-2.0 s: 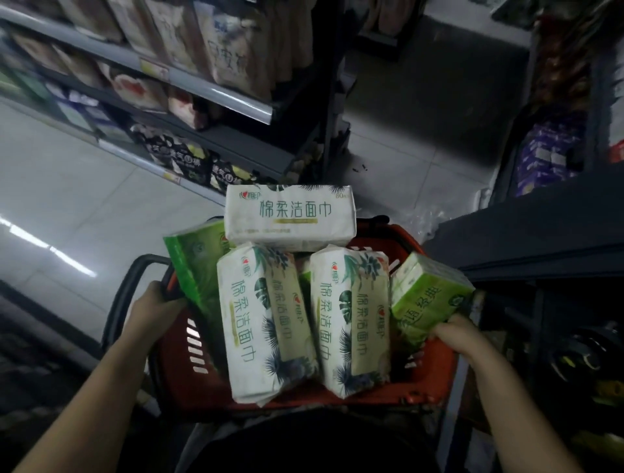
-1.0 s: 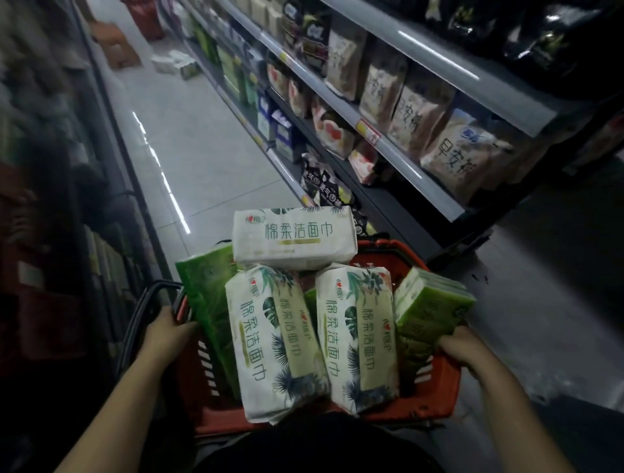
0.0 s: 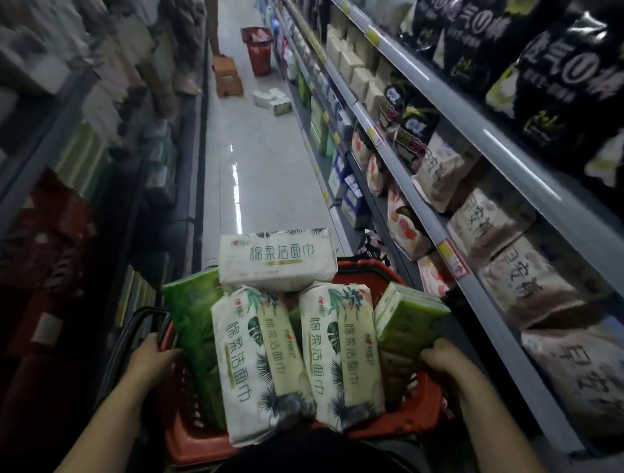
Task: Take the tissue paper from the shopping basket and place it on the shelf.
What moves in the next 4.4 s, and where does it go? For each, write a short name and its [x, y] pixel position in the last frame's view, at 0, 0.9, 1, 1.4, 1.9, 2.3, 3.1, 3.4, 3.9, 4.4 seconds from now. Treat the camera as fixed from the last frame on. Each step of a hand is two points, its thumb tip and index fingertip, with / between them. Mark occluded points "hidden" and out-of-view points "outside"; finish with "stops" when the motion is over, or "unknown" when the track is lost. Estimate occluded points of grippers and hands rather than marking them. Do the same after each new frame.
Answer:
red shopping basket: [300, 359] [264, 196] [257, 185] [245, 147] [249, 110] [249, 91] [219, 60] [215, 53] [221, 36] [227, 32]
white leaf-print tissue pack: [278, 257] [250, 137] [243, 128] [233, 100] [233, 70] [235, 59] [214, 34] [211, 27] [216, 10] [226, 10]
white leaf-print tissue pack: [261, 363] [237, 199] [232, 188] [222, 149] [230, 111] [233, 94] [203, 61] [201, 55] [208, 35] [215, 31]
left hand: [181, 356]/[166, 344] [187, 185]/[177, 190] [180, 174]/[174, 179] [180, 136]/[173, 140] [193, 98]/[187, 106] [199, 77]/[193, 84] [178, 49]/[175, 60] [175, 44]/[172, 51] [185, 24]/[180, 32] [195, 25]/[188, 28]
right hand: [417, 359]/[415, 353] [346, 199]/[349, 202] [337, 186]/[341, 189] [314, 151]/[318, 153] [308, 110]/[310, 110] [302, 96]/[302, 96] [261, 60]/[266, 62] [257, 54]/[261, 55] [255, 36]/[259, 38] [258, 32]/[260, 34]

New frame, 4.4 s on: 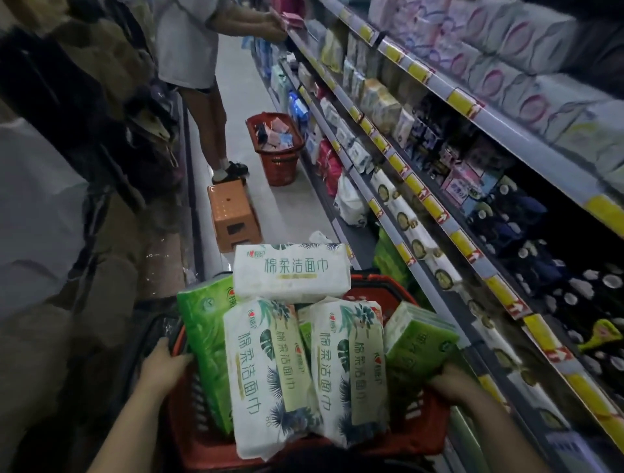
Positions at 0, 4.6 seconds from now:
red shopping basket: [310, 373] [357, 312]
white leaf-print tissue pack: [292, 271] [390, 285]
white leaf-print tissue pack: [270, 376] [357, 281]
left hand: [199, 355]/[174, 345] [349, 266]/[352, 259]
right hand: [418, 378]/[412, 363] [381, 347]/[386, 361]

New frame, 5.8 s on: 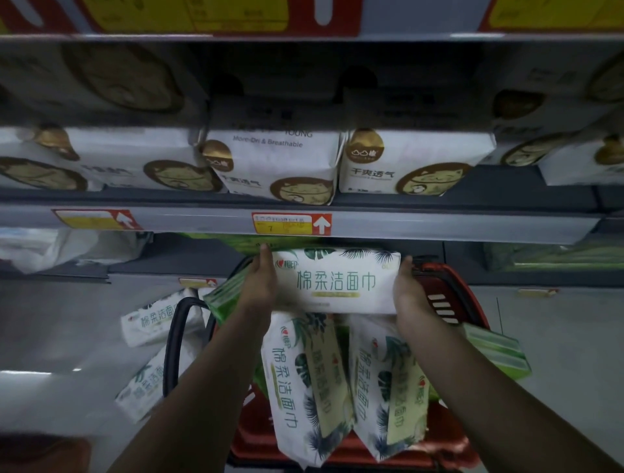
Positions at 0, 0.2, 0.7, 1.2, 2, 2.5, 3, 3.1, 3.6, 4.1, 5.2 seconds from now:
white leaf-print tissue pack: [335, 281] [338, 282] [344, 304] [360, 367] outside hidden hidden hidden hidden hidden hidden
left hand: [266, 237]/[273, 256] [264, 240]/[272, 259] [235, 278]/[271, 271] [263, 365]/[296, 354] unknown
right hand: [406, 256]/[393, 286] [407, 257]/[385, 288] [445, 274]/[424, 297] [440, 348]/[429, 343] outside unknown

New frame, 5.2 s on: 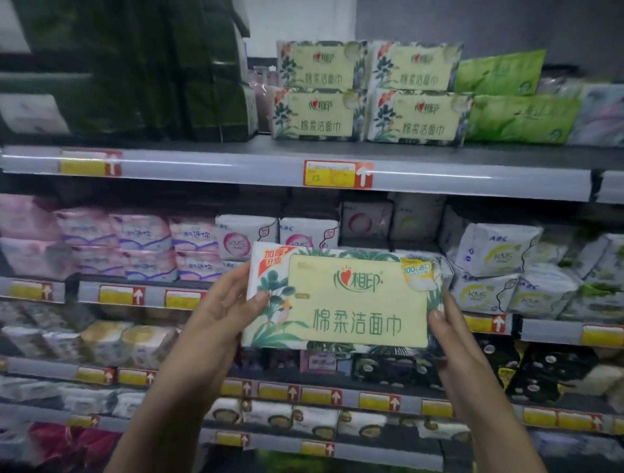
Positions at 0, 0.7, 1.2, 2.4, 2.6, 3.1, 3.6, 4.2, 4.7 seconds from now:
white leaf-print tissue pack: [343, 299] [307, 231] [308, 167] [314, 90] [314, 107] [320, 120] stops
left hand: [274, 297]/[273, 269] [222, 220]/[237, 193] [204, 148]/[224, 125] [263, 86]/[261, 67] [267, 103]/[266, 86] [270, 122]/[268, 92] [261, 108]/[248, 85] [255, 80]/[252, 72] [255, 67]/[251, 41]
right hand: [436, 312]/[450, 279] [370, 249]/[396, 206] [385, 177]/[405, 130] [358, 88]/[371, 60] [358, 102]/[370, 71] [360, 124]/[371, 91] [355, 120]/[382, 82] [372, 81]/[382, 52] [397, 99]/[409, 56]

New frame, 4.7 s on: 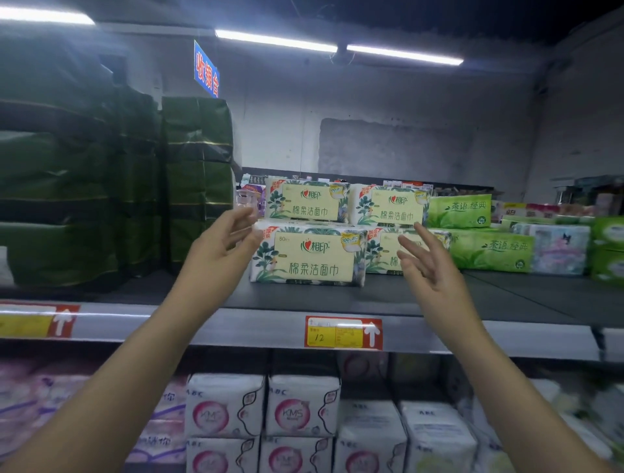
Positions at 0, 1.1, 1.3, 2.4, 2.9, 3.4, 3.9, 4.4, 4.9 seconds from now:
left hand: [260, 228]/[257, 201] [241, 342]/[258, 315] [223, 352]/[253, 336] outside/[260, 450] outside outside outside outside outside
right hand: [404, 260]/[411, 222] [524, 362]/[506, 308] [525, 378]/[497, 327] outside/[494, 452] outside outside outside outside outside

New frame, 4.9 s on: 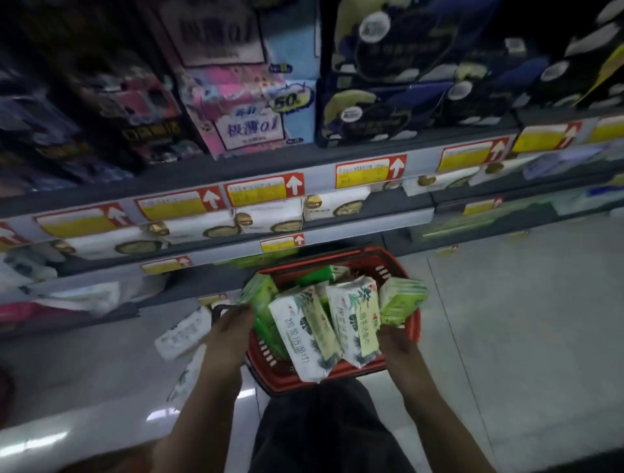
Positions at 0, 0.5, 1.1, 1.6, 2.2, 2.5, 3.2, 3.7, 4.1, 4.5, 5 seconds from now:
white leaf-print tissue pack: [305, 332] [305, 332] [309, 333] [308, 335] [304, 343] [306, 341] [320, 346] [319, 358] [321, 381] [339, 393] [415, 444]
left hand: [255, 309]/[260, 312] [283, 296]/[271, 291] [302, 284]/[297, 279] [296, 294]/[289, 300] [269, 315]/[270, 321] [264, 328]/[269, 333] [280, 344]/[287, 342] [272, 356]/[283, 355] [258, 393]/[275, 389] [227, 416]/[251, 392] outside/[246, 431]
right hand: [374, 331]/[373, 330] [349, 354]/[342, 360] [337, 343]/[333, 352] [339, 344]/[332, 352] [332, 347]/[342, 339] [339, 338]/[347, 324] [359, 337]/[353, 325] [364, 351]/[356, 339] [374, 371]/[370, 347] [427, 371]/[405, 347] [614, 431]/[564, 368]

